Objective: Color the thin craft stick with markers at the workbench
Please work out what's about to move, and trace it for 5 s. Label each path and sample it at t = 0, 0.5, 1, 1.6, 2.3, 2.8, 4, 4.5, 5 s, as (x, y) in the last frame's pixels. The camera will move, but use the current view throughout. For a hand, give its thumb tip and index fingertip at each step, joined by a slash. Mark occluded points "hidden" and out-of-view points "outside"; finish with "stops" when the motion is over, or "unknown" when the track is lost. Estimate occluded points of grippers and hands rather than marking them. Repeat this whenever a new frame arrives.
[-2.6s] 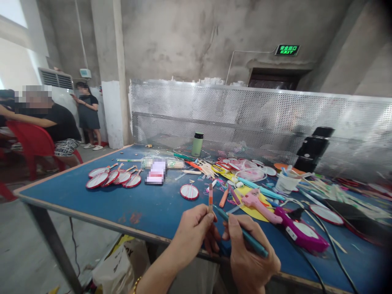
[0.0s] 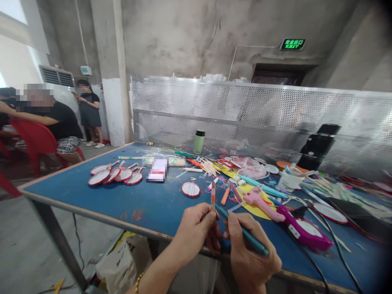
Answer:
thin wooden craft stick with colored bands: (213, 208) (212, 208) (213, 207) (213, 207) (222, 198) (241, 200) hidden hidden (252, 201)
teal marker: (242, 229) (242, 230) (243, 230) (246, 229) (240, 211) (259, 216) hidden hidden (269, 218)
left hand: (221, 211)/(219, 222) (220, 211)/(220, 221) (221, 211)/(220, 221) (221, 212)/(220, 220) (226, 205)/(224, 192) (226, 207)/(229, 195) (201, 153)/(199, 149) (183, 146)/(180, 142) (196, 152)/(193, 155)
right hand: (231, 217)/(229, 224) (232, 216)/(229, 223) (233, 216)/(230, 223) (236, 214)/(233, 223) (226, 208)/(228, 201) (242, 207)/(251, 203) unknown

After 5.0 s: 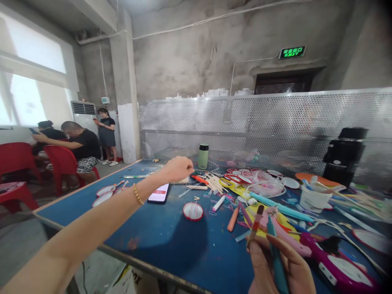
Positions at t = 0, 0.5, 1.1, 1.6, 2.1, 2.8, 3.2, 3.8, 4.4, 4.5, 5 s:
thin wooden craft stick with colored bands: (254, 231) (240, 232) (222, 236) (221, 237) (222, 237) (224, 237) stops
teal marker: (276, 256) (263, 252) (257, 253) (273, 259) (269, 270) (264, 273) (261, 273) (265, 272) (265, 277) (264, 276) (264, 273)
left hand: (194, 171)/(192, 173) (240, 242)/(245, 250) (229, 235)/(228, 254) (229, 239)/(231, 251) (231, 241)/(231, 252) (233, 244)/(232, 255) (232, 244)/(233, 256) (232, 244)/(233, 256) stops
right hand: (258, 239)/(271, 235) (242, 240)/(254, 232) (241, 243)/(245, 226) (258, 238)/(253, 228) (254, 250)/(249, 248) (251, 251)/(244, 252) (249, 249)/(242, 252) (253, 249)/(245, 254) (252, 252)/(244, 257) (252, 253)/(244, 257) (252, 252)/(243, 252)

